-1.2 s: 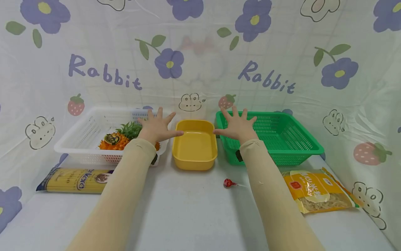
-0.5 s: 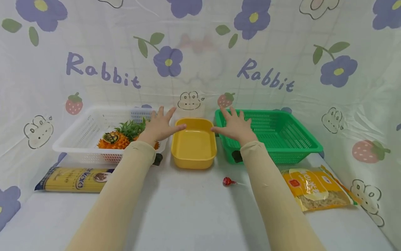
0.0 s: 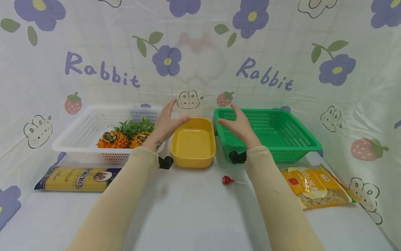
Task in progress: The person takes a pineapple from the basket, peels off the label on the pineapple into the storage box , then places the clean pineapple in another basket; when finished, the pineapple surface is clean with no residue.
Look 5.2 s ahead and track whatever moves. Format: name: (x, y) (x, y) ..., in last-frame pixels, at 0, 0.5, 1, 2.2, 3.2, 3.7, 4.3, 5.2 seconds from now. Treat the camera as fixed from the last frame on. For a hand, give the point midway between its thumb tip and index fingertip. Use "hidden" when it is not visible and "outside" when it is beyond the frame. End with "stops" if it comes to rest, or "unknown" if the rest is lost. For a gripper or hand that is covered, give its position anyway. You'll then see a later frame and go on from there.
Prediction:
small orange pineapple: (141, 138) (141, 138) (141, 138) (141, 138) (141, 138) (141, 138) (148, 138) (150, 138)
left hand: (189, 108) (189, 109) (190, 120) (183, 149) (164, 125) (162, 130) (163, 138) (161, 139)
right hand: (226, 112) (242, 112) (257, 122) (276, 146) (271, 146) stops

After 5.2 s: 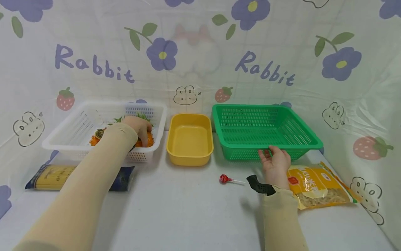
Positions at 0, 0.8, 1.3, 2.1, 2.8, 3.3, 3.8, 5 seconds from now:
small orange pineapple: (142, 138) (141, 135) (140, 127) (168, 130) (189, 181) (187, 202) (184, 204) (182, 204)
round black and gold label: hidden hidden hidden (165, 123) (180, 176) (178, 197) (174, 198) (173, 197)
left hand: (157, 137) (156, 132) (156, 123) (179, 127) (192, 180) (189, 198) (186, 199) (184, 188)
right hand: (272, 144) (274, 145) (273, 144) (272, 144) (271, 144) (272, 144) (285, 142) (204, 193)

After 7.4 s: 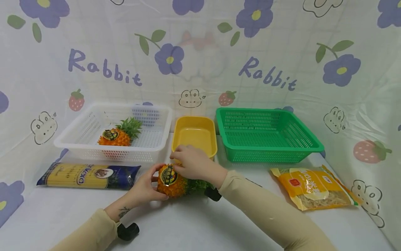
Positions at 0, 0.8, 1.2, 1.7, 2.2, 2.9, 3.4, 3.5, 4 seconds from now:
round black and gold label: (168, 175) (168, 175) (168, 175) (167, 174) (182, 138) (196, 130) (199, 150) stops
right hand: (178, 159) (180, 166) (181, 166) (180, 166) (192, 138) (204, 136) (201, 135) (197, 135) (172, 163)

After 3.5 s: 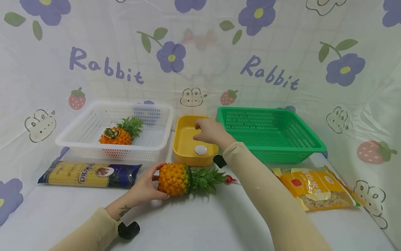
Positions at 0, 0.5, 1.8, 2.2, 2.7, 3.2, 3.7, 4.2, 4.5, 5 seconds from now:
small orange pineapple: (178, 179) (177, 181) (176, 182) (176, 182) (176, 183) (175, 190) (179, 207) stops
left hand: (175, 174) (175, 174) (102, 143) stops
right hand: (198, 134) (173, 162) (172, 174) (170, 174) (170, 178) (171, 188) (181, 207) (185, 211) (178, 198) (178, 197)

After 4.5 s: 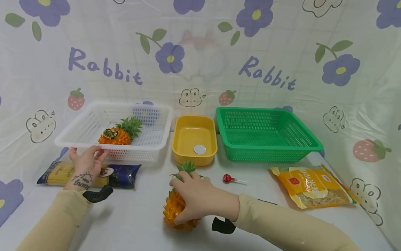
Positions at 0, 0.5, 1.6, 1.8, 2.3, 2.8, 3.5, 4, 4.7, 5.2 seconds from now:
small orange pineapple: (182, 207) (181, 207) (179, 209) (178, 210) (176, 214) (187, 176) (238, 118) (240, 127) (242, 135) (242, 135)
right hand: (177, 197) (178, 197) (178, 207) (179, 208) (181, 211) (194, 174) (237, 120) (239, 126) (237, 134) (236, 134)

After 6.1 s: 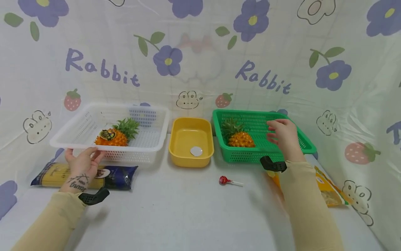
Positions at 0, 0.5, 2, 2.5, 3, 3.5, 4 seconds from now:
left hand: (100, 142) (100, 142) (131, 121) (136, 126) (135, 134) unknown
right hand: (266, 121) (283, 147) (273, 147) stops

